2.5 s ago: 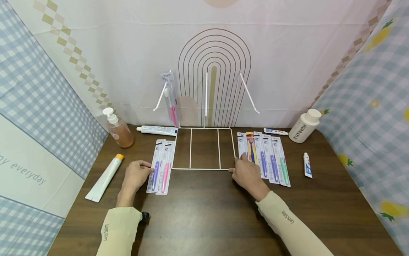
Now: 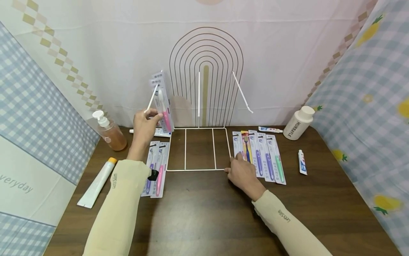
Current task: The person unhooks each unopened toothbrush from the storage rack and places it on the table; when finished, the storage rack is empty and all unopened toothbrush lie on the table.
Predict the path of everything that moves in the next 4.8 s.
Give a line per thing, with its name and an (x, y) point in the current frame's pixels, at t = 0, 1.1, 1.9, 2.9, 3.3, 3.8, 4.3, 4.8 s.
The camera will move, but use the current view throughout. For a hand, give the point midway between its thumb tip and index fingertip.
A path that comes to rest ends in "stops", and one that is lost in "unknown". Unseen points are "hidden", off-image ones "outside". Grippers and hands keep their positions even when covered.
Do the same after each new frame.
packaged pink toothbrush: (162, 106) (159, 145) (142, 168) (142, 171) (141, 172) (142, 172) (147, 184) (147, 184)
left hand: (164, 115) (158, 146) (143, 164) (142, 167) (142, 168) (142, 169) (149, 142) (163, 102)

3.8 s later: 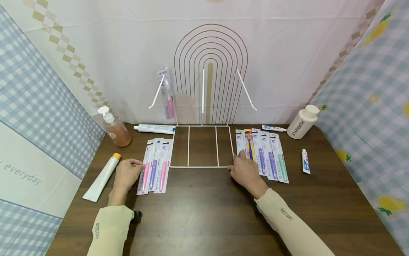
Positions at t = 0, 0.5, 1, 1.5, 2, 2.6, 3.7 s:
packaged pink toothbrush: (146, 166) (152, 175) stops
packaged pink toothbrush: (167, 95) (167, 95) (167, 95) (169, 97) (175, 108) (150, 145) (138, 166)
left hand: (145, 165) (153, 139) (167, 99) (167, 100) (171, 107) (149, 137) (138, 157)

